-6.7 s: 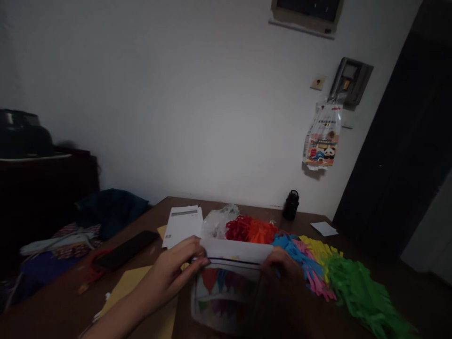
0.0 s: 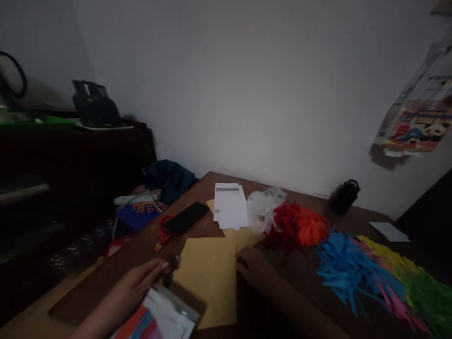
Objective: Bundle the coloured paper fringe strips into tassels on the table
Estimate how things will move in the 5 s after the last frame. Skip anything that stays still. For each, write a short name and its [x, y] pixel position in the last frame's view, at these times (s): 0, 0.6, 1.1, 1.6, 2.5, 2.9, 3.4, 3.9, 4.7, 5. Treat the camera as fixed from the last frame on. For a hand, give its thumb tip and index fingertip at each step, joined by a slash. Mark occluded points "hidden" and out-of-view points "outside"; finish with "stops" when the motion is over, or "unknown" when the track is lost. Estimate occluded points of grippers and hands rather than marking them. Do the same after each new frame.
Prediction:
clear plastic packet with colourful bunting print: [155, 320] [175, 297] [185, 296] [189, 296] [189, 293] stops
yellow-brown paper envelope: [208, 278] [213, 268] [219, 262] [218, 263] [220, 265] stops
left hand: [171, 261]/[165, 278] [202, 246]/[206, 241] [215, 244]/[215, 256] stops
right hand: [239, 262]/[233, 259] [232, 254]/[231, 247] [226, 249]/[222, 244] [223, 250]/[219, 250] [219, 251]/[220, 256] [224, 248]/[222, 250] [224, 247]/[224, 255] [222, 249]/[220, 250] [222, 252]/[221, 254] [222, 256]/[219, 257]

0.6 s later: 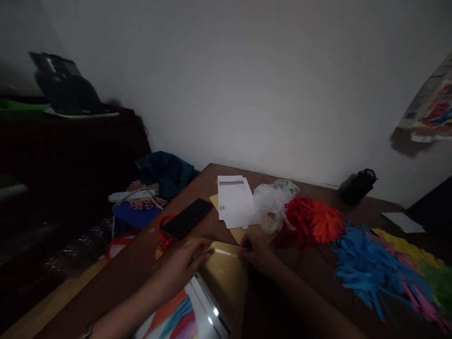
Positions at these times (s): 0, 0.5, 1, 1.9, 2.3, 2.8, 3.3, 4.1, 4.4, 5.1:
clear plastic packet with colourful bunting print: [182, 315] [194, 314] [199, 314] [199, 311] [199, 311] [199, 310] [199, 309] stops
left hand: [210, 252]/[213, 245] [224, 249]/[224, 262] stops
right hand: [243, 257]/[241, 249] [236, 253]/[232, 249] [233, 256]/[229, 256] [229, 256]/[230, 261] [234, 252]/[232, 255] [234, 252]/[235, 261] [232, 254]/[230, 255] [232, 257]/[231, 259] [233, 261]/[229, 263] [235, 256]/[233, 264]

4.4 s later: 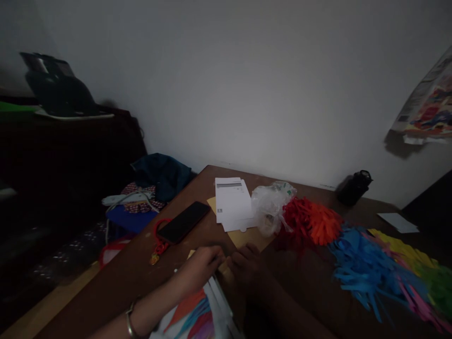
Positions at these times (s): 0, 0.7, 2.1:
clear plastic packet with colourful bunting print: [197, 315] [198, 313] outside
yellow-brown paper envelope: [231, 282] [231, 282] outside
left hand: [223, 256]/[219, 268] [221, 255]/[220, 265] [292, 330]/[285, 331]
right hand: [231, 266]/[227, 268] [233, 260]/[231, 268] outside

